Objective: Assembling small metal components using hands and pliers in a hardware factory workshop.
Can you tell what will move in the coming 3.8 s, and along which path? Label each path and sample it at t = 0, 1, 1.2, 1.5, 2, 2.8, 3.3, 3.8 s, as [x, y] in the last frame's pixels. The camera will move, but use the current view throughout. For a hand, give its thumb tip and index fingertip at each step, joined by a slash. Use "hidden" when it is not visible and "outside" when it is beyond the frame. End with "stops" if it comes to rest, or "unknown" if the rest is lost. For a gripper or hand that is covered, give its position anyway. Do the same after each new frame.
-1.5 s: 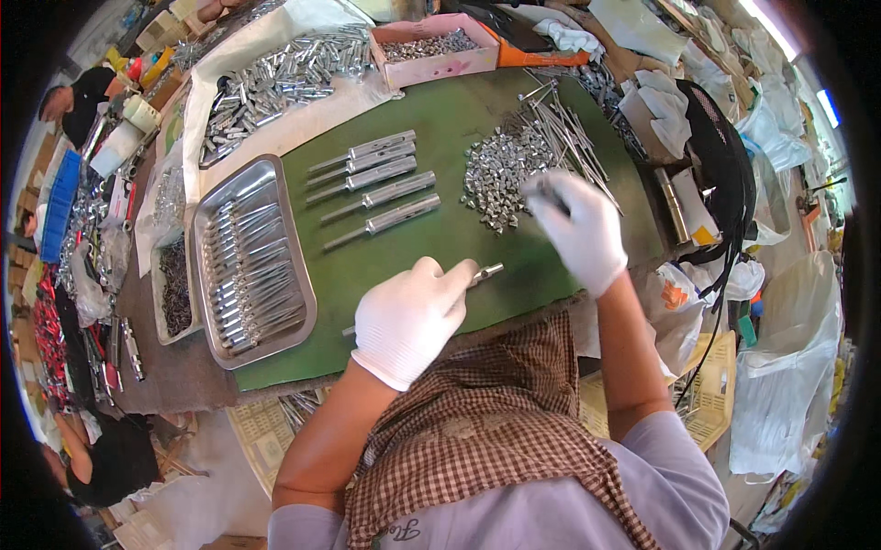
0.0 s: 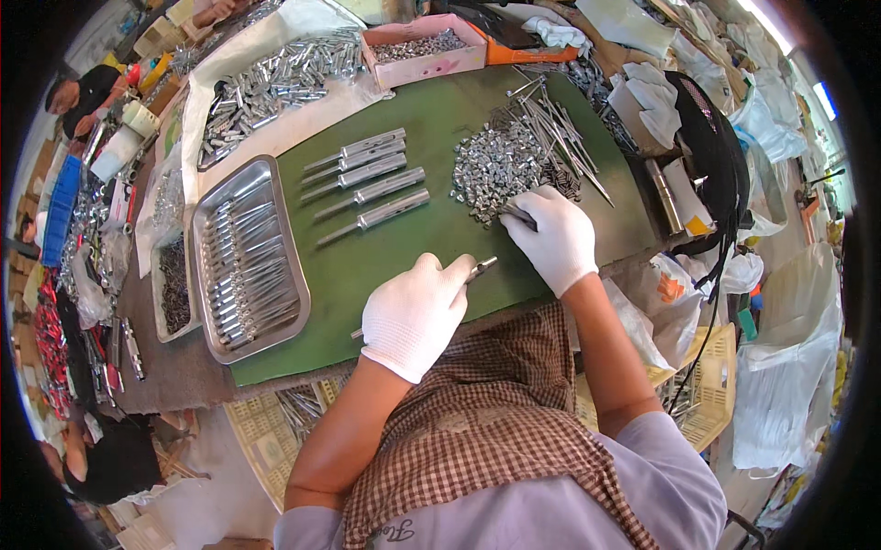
small dark metal hand tool: [522, 216] [497, 264] [510, 248] [524, 212] [533, 215] hidden hidden hidden
white cloth rag: [652, 96] [652, 96] [652, 96] [652, 96] [652, 96] [451, 252] [620, 243] [649, 91]
left hand: [453, 288]/[461, 272] [461, 292]/[463, 271] [460, 289]/[465, 266] [457, 289]/[465, 268] [453, 292]/[436, 285] [363, 353]/[370, 333] [409, 297]/[414, 282] [408, 298]/[412, 281]
right hand: [509, 221]/[514, 214] [489, 272]/[493, 259] [492, 255]/[496, 231] [535, 187]/[505, 225] [544, 191]/[514, 232] [480, 273]/[478, 249] [626, 250]/[627, 234] [646, 104]/[663, 89]

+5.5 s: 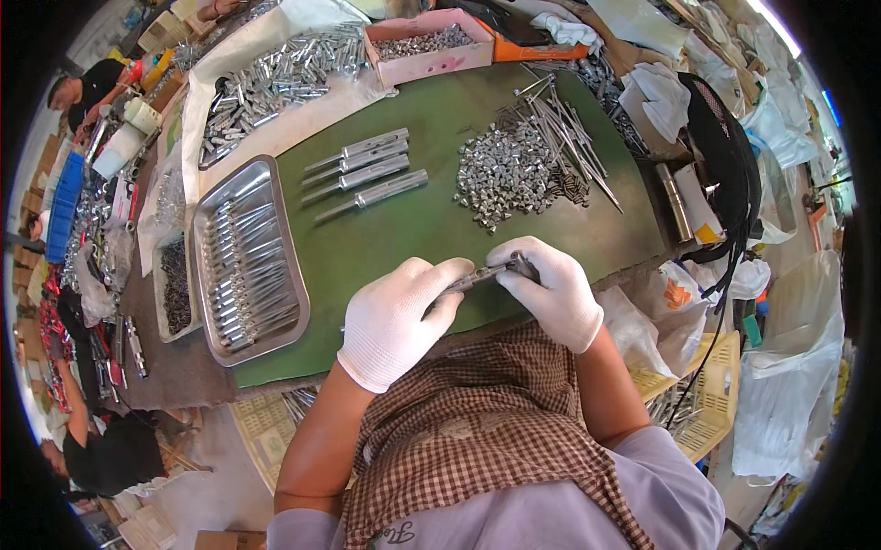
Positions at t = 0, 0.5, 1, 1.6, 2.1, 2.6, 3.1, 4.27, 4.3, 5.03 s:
steel cylinder with rod: [429, 294] [422, 303] [422, 303] [432, 306] [427, 309] [426, 308] [409, 317] [446, 300] [444, 297] hidden
small dark metal hand tool: [524, 268] [495, 131] [499, 226] [511, 211] [507, 278] [511, 275] [474, 278] [543, 248] [542, 241] [526, 256]
left hand: [449, 297]/[464, 272] [452, 296]/[460, 281] [451, 296]/[461, 279] [458, 297]/[466, 281] [461, 298]/[466, 282] [460, 301]/[467, 280] [454, 300]/[461, 279] [472, 291]/[462, 293] [479, 288]/[467, 288] [401, 202]/[390, 181]
right hand: [502, 280]/[496, 259] [498, 135]/[489, 125] [482, 232]/[482, 222] [498, 224]/[513, 213] [498, 280]/[499, 268] [494, 284]/[501, 274] [482, 284]/[487, 276] [523, 230]/[506, 260] [532, 222]/[520, 254] [511, 257]/[501, 254]

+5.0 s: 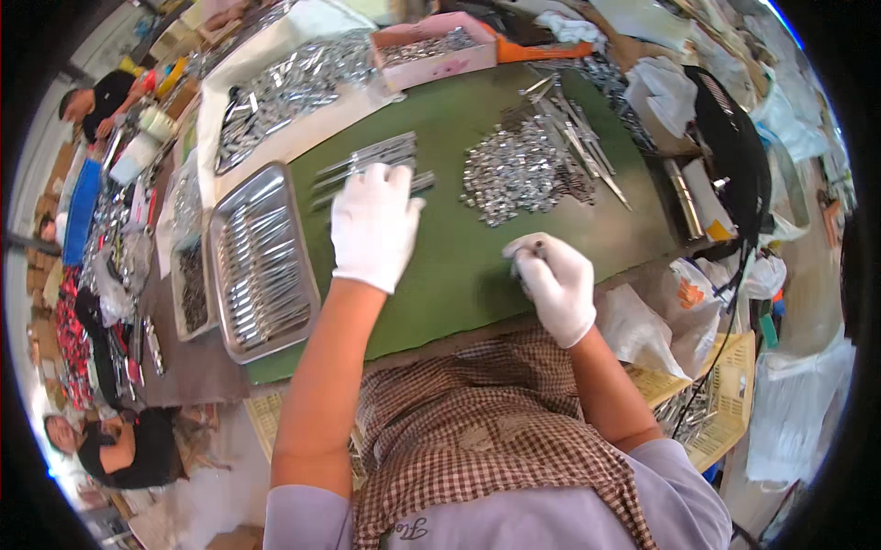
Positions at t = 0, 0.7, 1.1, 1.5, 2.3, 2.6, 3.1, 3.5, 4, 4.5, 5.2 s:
steel cylinder with rod: [377, 194] [433, 306] [442, 302] [442, 309] [452, 305] [447, 307] [452, 306] [447, 307] [447, 308] [444, 312] [442, 295]
small dark metal hand tool: [535, 256] [528, 272] [536, 270] [581, 223] [551, 246] [527, 287] [563, 216] [531, 279] [529, 279] [560, 236] [560, 221]
left hand: [414, 203]/[403, 183] [472, 315]/[467, 280] [458, 303]/[479, 276] [466, 306]/[482, 288] [483, 296]/[491, 282] [481, 298]/[487, 284] [484, 298]/[490, 284] [482, 299]/[489, 283] [479, 301]/[498, 274] [480, 302]/[498, 280] [483, 293]/[466, 287]
right hand: [521, 256]/[511, 254] [510, 275]/[501, 271] [510, 281]/[513, 265] [559, 223]/[559, 215] [538, 248]/[534, 235] [522, 284]/[521, 271] [559, 220]/[557, 210] [522, 284]/[522, 272] [521, 284]/[528, 267] [588, 206]/[543, 254] [569, 198]/[544, 232]

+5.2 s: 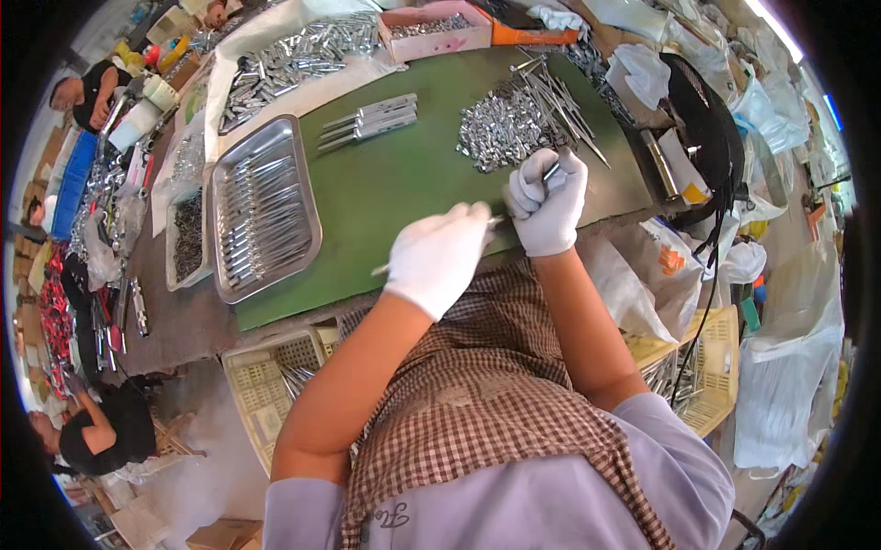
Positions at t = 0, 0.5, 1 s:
steel cylinder with rod: [369, 131] [369, 131] [383, 146]
small dark metal hand tool: [552, 170] [532, 188] [528, 196]
left hand: [480, 238]/[464, 232] [319, 319]/[309, 293] [403, 151]/[395, 136]
right hand: [560, 152]/[538, 179] [523, 175]/[502, 182] [512, 191]/[495, 195]

